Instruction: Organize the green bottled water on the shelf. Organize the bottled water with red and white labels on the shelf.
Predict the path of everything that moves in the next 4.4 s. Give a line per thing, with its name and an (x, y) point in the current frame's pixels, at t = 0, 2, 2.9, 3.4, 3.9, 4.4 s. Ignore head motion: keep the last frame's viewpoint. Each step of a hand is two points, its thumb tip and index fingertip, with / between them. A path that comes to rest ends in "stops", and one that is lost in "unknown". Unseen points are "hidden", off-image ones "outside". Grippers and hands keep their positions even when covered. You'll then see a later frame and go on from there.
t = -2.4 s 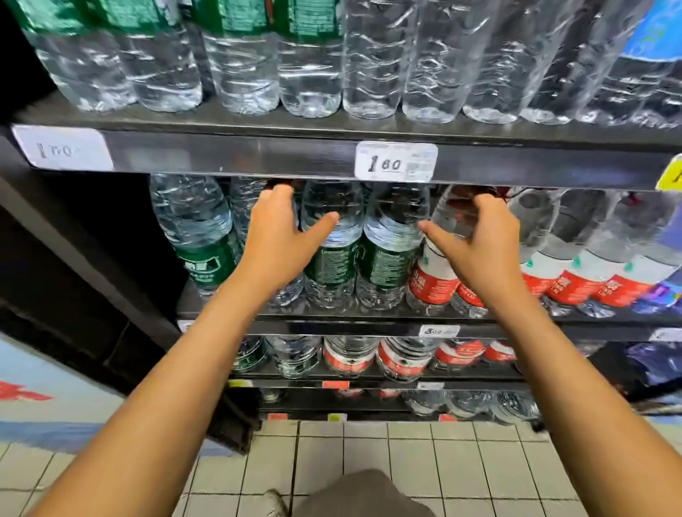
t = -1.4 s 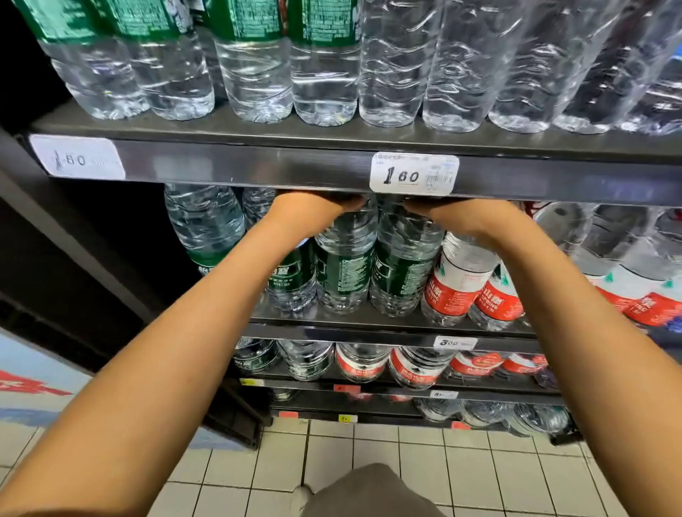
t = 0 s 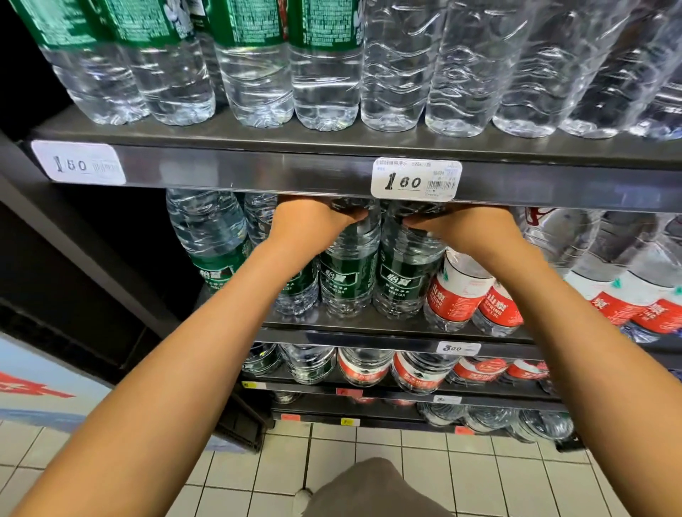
green-label water bottle: (407, 264) (406, 269) (594, 300) stops
red-and-white-label water bottle: (460, 277) (460, 277) (460, 277) (460, 277) (460, 277) (482, 272)
red-and-white-label water bottle: (506, 296) (506, 296) (506, 296) (506, 296) (506, 296) (628, 292)
left hand: (370, 209)/(342, 182) (355, 219)/(331, 212) (219, 220)/(211, 213) (356, 284)/(347, 264) (530, 265)/(503, 235) (515, 230)/(499, 249)
right hand: (397, 210)/(413, 176) (395, 218)/(422, 198) (370, 263)/(400, 223) (463, 289)/(491, 242) (591, 282)/(612, 237) (547, 235)/(569, 242)

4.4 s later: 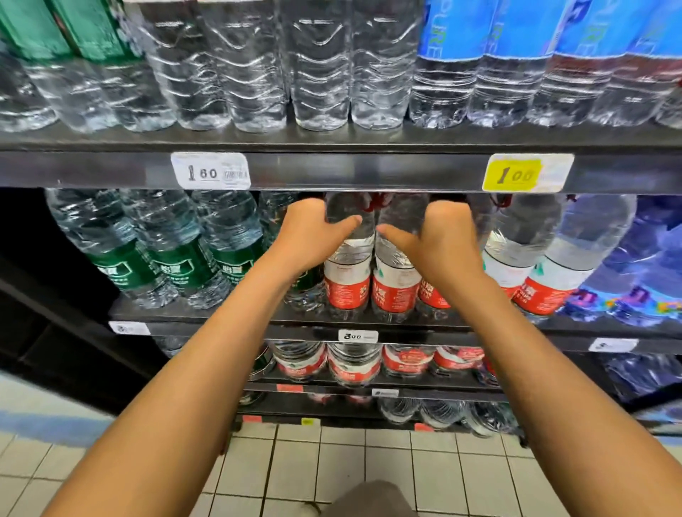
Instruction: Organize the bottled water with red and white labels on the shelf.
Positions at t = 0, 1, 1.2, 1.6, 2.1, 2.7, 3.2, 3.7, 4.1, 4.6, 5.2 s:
left hand: (355, 217)/(328, 234) (357, 219)/(324, 238) (365, 215)/(336, 211) (360, 218)/(338, 229) (358, 217)/(337, 222) (363, 214)/(328, 234) (371, 213)/(340, 202) (364, 214)/(331, 203) (357, 212)/(328, 212) (368, 221)/(331, 238) (370, 218)/(339, 224)
right hand: (379, 220)/(414, 227) (387, 218)/(414, 226) (388, 217)/(410, 215) (396, 219)/(407, 201) (395, 217)/(408, 206) (397, 220)/(414, 213) (394, 215)/(415, 202) (396, 214)/(409, 198) (396, 215)/(411, 202) (394, 216)/(412, 198) (394, 216)/(413, 194)

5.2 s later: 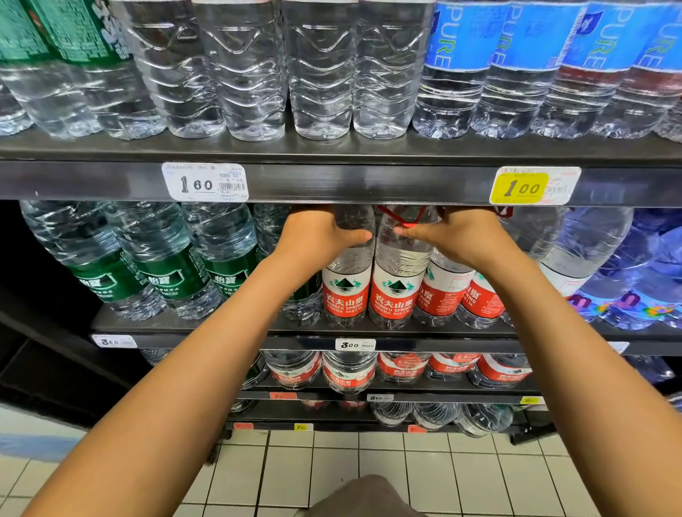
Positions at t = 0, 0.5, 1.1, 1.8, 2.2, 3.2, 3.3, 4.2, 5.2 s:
red-and-white-label water bottle: (400, 270) (408, 286) stops
red-and-white-label water bottle: (445, 279) (445, 279) (445, 279) (449, 268) (450, 268) (450, 270) (451, 270) (455, 269) (461, 269)
red-and-white-label water bottle: (487, 292) (487, 292) (487, 292) (498, 270) (503, 268) stops
left hand: (369, 227)/(337, 233) (362, 232)/(324, 238) (472, 246)/(455, 226) (484, 217)/(469, 201) (490, 216)/(469, 201) (497, 219)/(456, 213) (497, 219)/(461, 209) (492, 217)/(467, 206) (503, 219)/(467, 210)
right hand: (394, 225)/(412, 202) (427, 242)/(443, 225) (569, 239)/(588, 218) (524, 221)/(541, 221) (531, 218)/(536, 208) (526, 211)/(527, 205) (528, 211)/(528, 212) (525, 215)/(527, 213) (524, 226)/(522, 214)

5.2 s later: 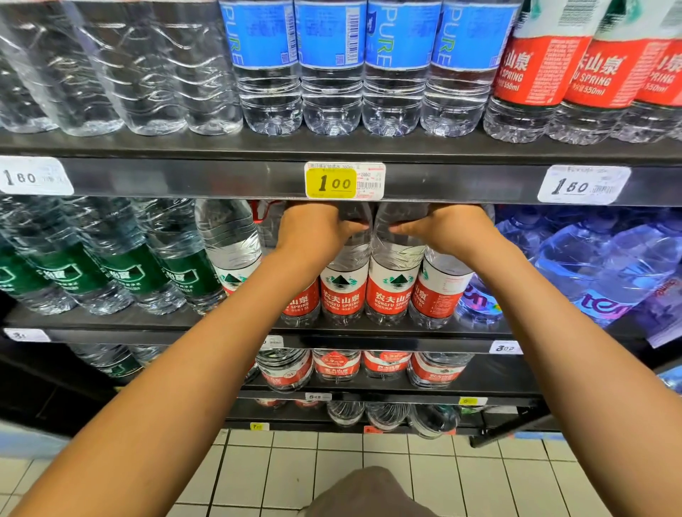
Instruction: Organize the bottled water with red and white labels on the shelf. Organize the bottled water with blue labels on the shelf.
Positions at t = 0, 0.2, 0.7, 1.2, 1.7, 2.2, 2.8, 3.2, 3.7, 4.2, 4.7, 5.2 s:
red-and-white-label water bottle: (394, 265) (395, 264) (394, 264) (393, 265) (428, 287) stops
red-and-white-label water bottle: (442, 277) (442, 277) (442, 277) (442, 277) (442, 277) (442, 277) (468, 268) (468, 270) (468, 270) (464, 270) stops
blue-label water bottle: (485, 290) (485, 290) (485, 290) (485, 290) (485, 290) (485, 290) (500, 272) (500, 273) (512, 273) (505, 273) (508, 272) (510, 271)
left hand: (367, 216)/(343, 208) (368, 216)/(340, 208) (366, 217)/(342, 208) (364, 217)/(339, 217) (365, 218)/(335, 243) (448, 254)/(438, 223) (491, 220)/(473, 203) (503, 217)/(477, 194) (497, 229)/(478, 210) (500, 221)/(472, 203) (490, 223)/(468, 211) (499, 223)/(474, 200)
right hand: (392, 223)/(403, 213) (389, 222)/(404, 209) (391, 221)/(405, 214) (385, 222)/(406, 206) (402, 224)/(432, 239) (513, 247)/(536, 227) (506, 243)/(528, 253) (507, 253)/(514, 259) (507, 250)/(552, 254) (516, 252)/(520, 223) (507, 245)/(527, 232) (505, 246)/(534, 238)

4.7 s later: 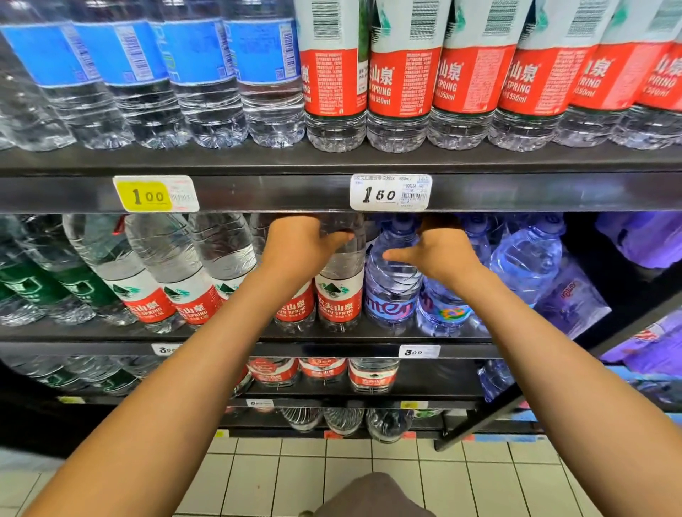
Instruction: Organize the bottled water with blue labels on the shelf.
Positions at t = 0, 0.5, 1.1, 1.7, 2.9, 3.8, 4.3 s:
blue-label water bottle: (393, 276) (394, 275) (393, 274) (390, 277) (410, 280) stops
blue-label water bottle: (445, 295) (445, 295) (445, 295) (445, 295) (445, 295) (445, 295) (448, 278)
left hand: (349, 229)/(336, 217) (356, 229)/(341, 206) (353, 228)/(342, 205) (355, 224)/(341, 201) (355, 229)/(325, 239) (470, 268)/(446, 242) (486, 248)/(457, 249)
right hand: (384, 249)/(408, 236) (382, 251)/(416, 242) (384, 253)/(404, 229) (383, 262)/(420, 262) (409, 265)/(428, 229) (546, 254)/(580, 249) (515, 251)/(566, 262)

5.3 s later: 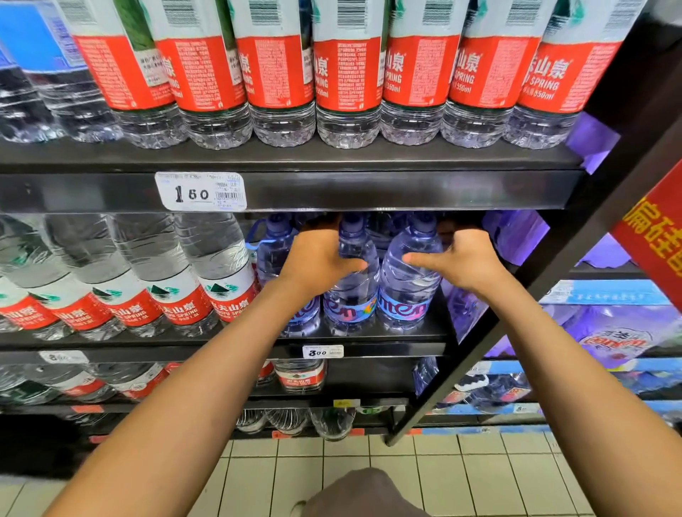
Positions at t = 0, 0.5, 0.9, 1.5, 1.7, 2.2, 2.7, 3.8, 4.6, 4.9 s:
left hand: (366, 261)/(336, 250) (362, 262)/(335, 239) (370, 262)/(338, 247) (355, 258)/(333, 256) (356, 258)/(336, 245) (352, 259)/(336, 258) (360, 262)/(343, 255) (367, 262)/(334, 244) stops
right hand: (405, 257)/(433, 256) (395, 258)/(421, 248) (397, 260)/(416, 253) (402, 261)/(424, 252) (404, 259)/(416, 250) (401, 261)/(424, 255) (401, 260)/(420, 253) (398, 258)/(424, 248) (404, 258)/(415, 244) (397, 252)/(414, 230)

